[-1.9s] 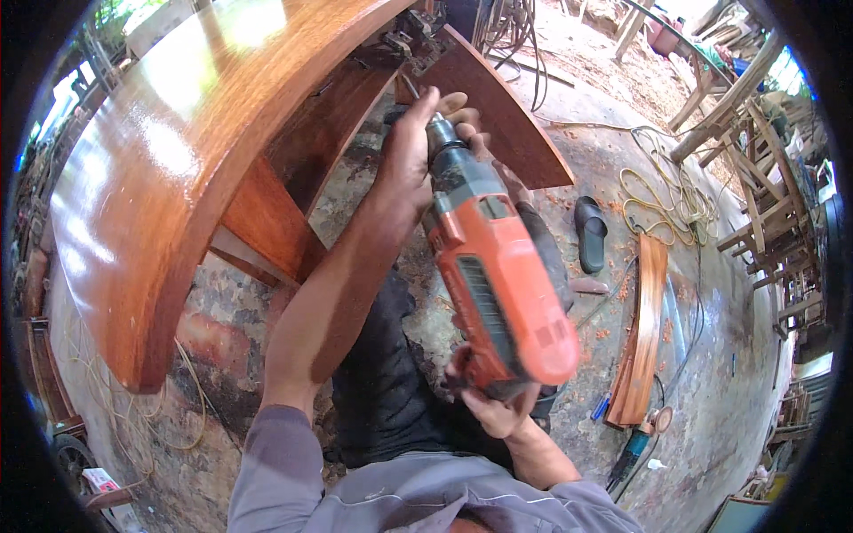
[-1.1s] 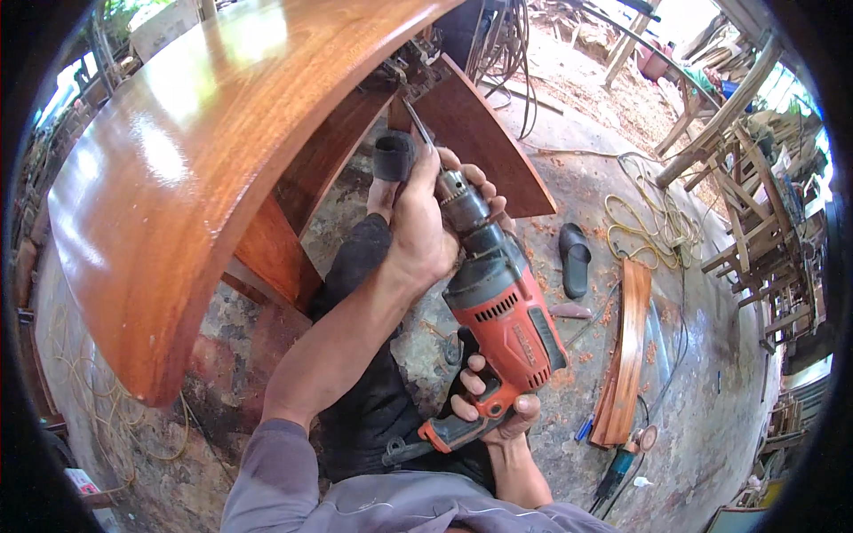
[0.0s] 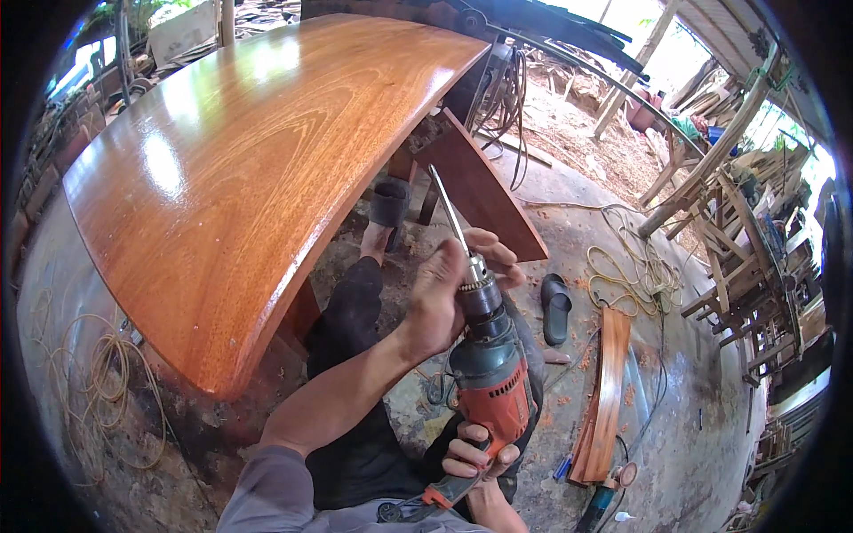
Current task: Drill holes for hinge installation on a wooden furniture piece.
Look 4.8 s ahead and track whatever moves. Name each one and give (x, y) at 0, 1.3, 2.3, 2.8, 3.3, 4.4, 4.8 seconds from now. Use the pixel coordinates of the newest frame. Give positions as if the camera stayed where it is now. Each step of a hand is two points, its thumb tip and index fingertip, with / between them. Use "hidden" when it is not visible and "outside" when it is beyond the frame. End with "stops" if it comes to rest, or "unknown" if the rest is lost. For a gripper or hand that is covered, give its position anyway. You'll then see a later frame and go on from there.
orange electric drill: (488, 373) (472, 346) (401, 245) (392, 230) (380, 210) (368, 218) (378, 221)
left hand: (471, 248)/(495, 242) (480, 237)/(479, 255) (416, 245)/(396, 195) (402, 248)/(392, 202) (388, 215)/(392, 190) (369, 220)/(378, 194) (371, 229)/(354, 199)
right hand: (510, 455)/(472, 404) (445, 442)/(450, 380) (396, 263)/(417, 216) (390, 266)/(417, 219) (395, 259)/(417, 215) (372, 265)/(399, 229) (421, 228)/(451, 188)

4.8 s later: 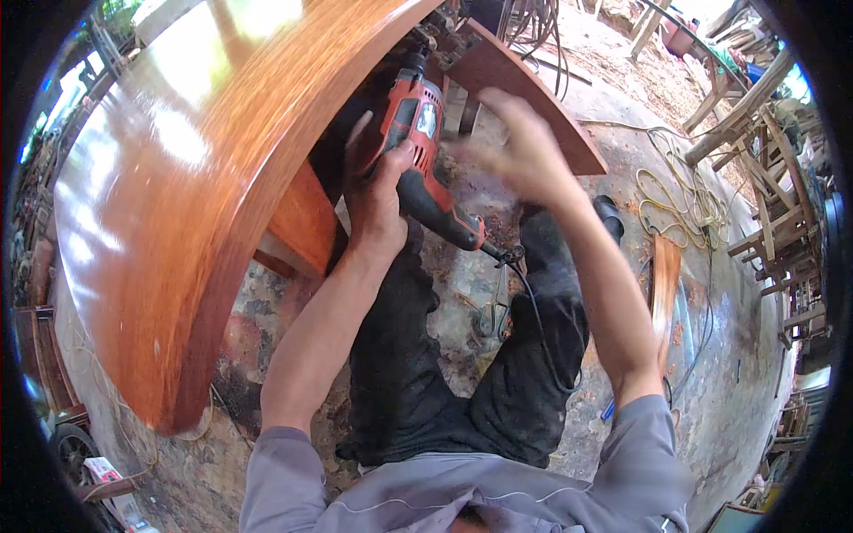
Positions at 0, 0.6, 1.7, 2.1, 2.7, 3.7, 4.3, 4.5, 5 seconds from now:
orange electric drill: (411, 133) (427, 174) (460, 211) (494, 235) (488, 266) stops
wooden door panel with metal hinges: (522, 83) (518, 91) (526, 84) (527, 61) (520, 77) (531, 64) stops
left hand: (404, 147)/(381, 118) (424, 221)/(387, 170) (456, 220)/(433, 196) (485, 256)/(458, 240) (466, 282)/(473, 270) (405, 49)/(396, 46) (408, 49)/(400, 49) (408, 51)/(401, 49) (412, 45)/(404, 49)
right hand: (463, 143)/(493, 98) (507, 78)/(518, 68) (516, 57)/(529, 50) (519, 51)/(527, 39) (516, 61)/(524, 54) (513, 53)/(527, 45) stops

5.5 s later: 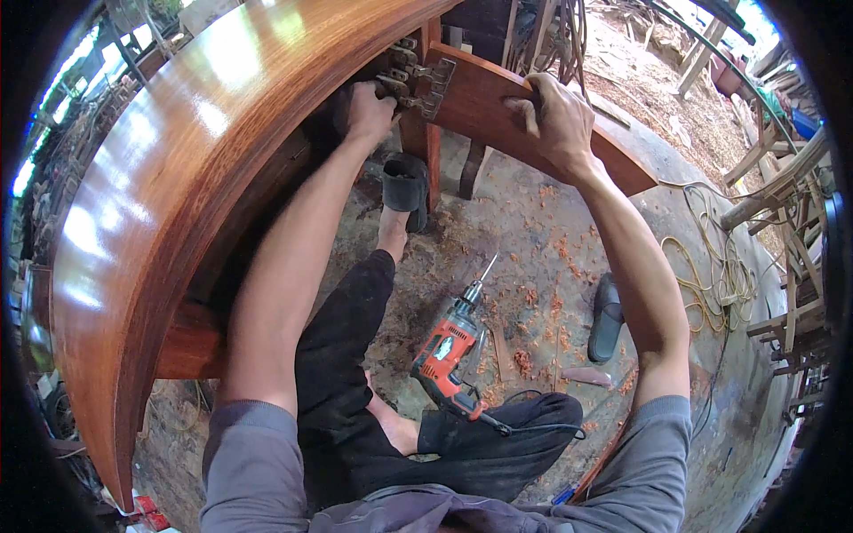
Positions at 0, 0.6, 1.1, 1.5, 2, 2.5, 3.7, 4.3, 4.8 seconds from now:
wooden door panel with metal hinges: (528, 120) (531, 121) (531, 117) (536, 129) (572, 275) (579, 315) (546, 332) (542, 334) (564, 433)
left hand: (392, 98)/(383, 101) (389, 97)/(383, 97) (391, 93)/(378, 97) (387, 106)/(374, 106) (356, 99)/(352, 96) (350, 91)/(357, 83) (485, 258)/(491, 250) (419, 286)/(424, 289) (405, 273)/(417, 280)
right hand: (512, 103)/(531, 87) (511, 103)/(531, 89) (508, 96)/(529, 81) (526, 107)/(546, 91) (606, 269)/(615, 260) (599, 333)/(611, 322) (579, 341)/(590, 323) (577, 295)/(576, 298) (574, 395)/(582, 404)

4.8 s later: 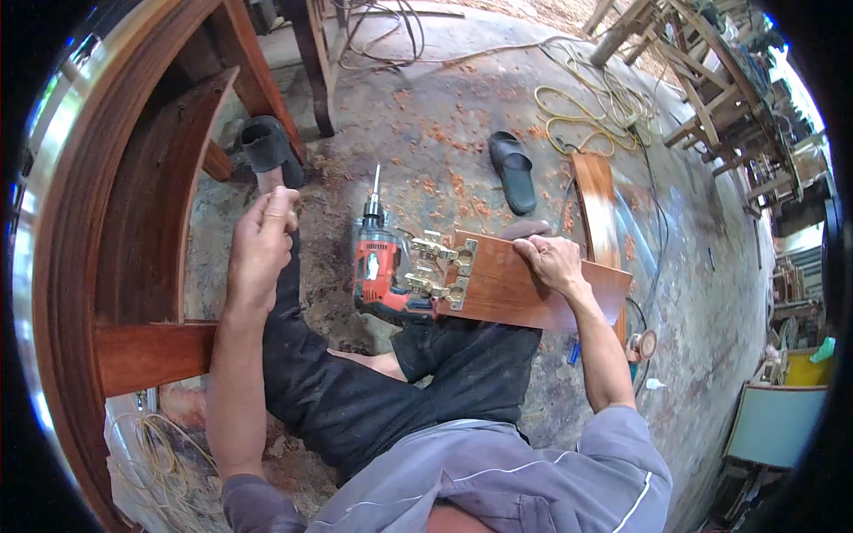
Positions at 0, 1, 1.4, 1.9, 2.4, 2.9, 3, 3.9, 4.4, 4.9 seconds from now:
wooden door panel with metal hinges: (530, 285) (523, 299) (520, 298) (521, 300) (523, 300) (518, 298) stops
left hand: (282, 194)/(299, 199) (343, 236)/(329, 227) (449, 271)/(427, 253) (450, 277)/(410, 239) (444, 305)/(414, 275) (410, 323)/(387, 305) (419, 328)/(397, 310) (434, 325)/(413, 295) (446, 334)/(420, 297) (448, 337)/(428, 298)
right hand: (515, 243)/(531, 251) (510, 253)/(520, 265) (507, 257)/(522, 269) (504, 258)/(523, 271) (511, 256)/(524, 270) stops

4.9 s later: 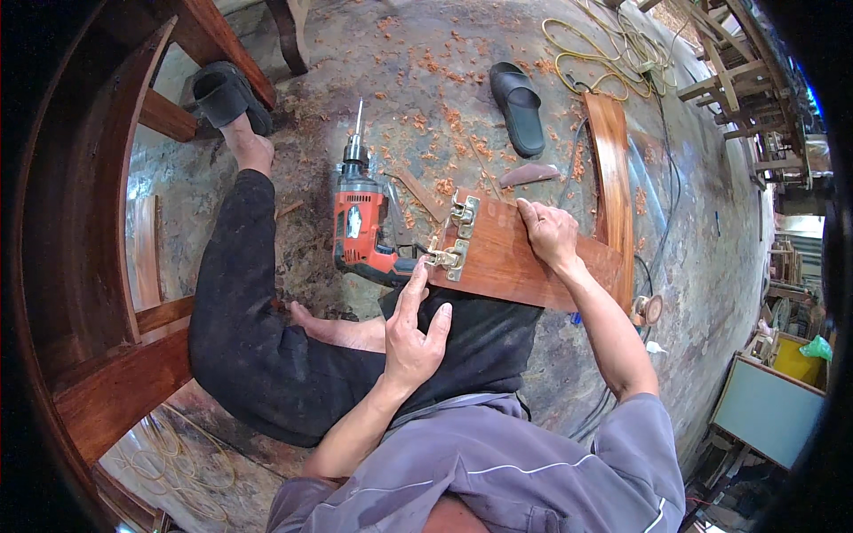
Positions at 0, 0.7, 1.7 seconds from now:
left hand: (445, 309)/(420, 264) (449, 310)/(432, 266) (454, 311)/(442, 268)

